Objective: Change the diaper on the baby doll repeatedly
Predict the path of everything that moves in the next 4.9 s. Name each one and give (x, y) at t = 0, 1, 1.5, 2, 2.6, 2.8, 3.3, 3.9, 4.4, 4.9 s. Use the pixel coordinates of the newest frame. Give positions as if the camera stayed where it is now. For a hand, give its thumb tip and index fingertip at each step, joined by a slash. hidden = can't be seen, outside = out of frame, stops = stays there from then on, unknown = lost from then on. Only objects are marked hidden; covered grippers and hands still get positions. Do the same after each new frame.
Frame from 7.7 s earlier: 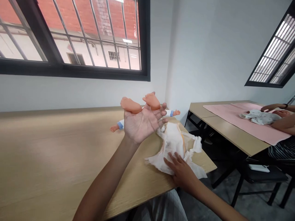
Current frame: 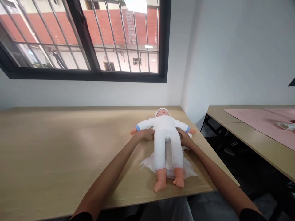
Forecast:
white diaper with colorful print: (169, 157) (169, 157) (169, 157) (169, 157) (169, 157) (169, 157) (169, 157) (169, 157) (165, 157) (166, 150)

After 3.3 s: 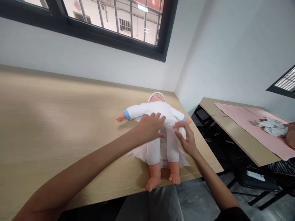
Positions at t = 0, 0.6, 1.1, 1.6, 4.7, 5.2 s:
baby doll in white outfit: (165, 123) (161, 121) (159, 122) (158, 120) (163, 116) (163, 116)
white diaper with colorful print: (164, 146) (164, 146) (159, 145) (160, 138) (162, 121) (162, 121)
left hand: (163, 136)/(161, 124) (141, 144)/(163, 124) (141, 146)/(164, 127) (143, 144)/(163, 126) (154, 113)/(150, 116) (153, 115)/(150, 117)
right hand: (175, 132)/(173, 128) (177, 155)/(176, 157) (159, 167)/(162, 148) (174, 154)/(168, 149) unknown

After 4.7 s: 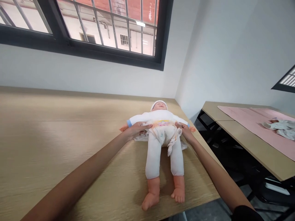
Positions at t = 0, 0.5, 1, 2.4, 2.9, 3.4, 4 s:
left hand: (155, 126)/(150, 129) (153, 128)/(150, 129) (152, 127)/(151, 130) (160, 124)/(159, 122) (188, 139)/(184, 125) (187, 138)/(184, 128) (186, 137)/(185, 129)

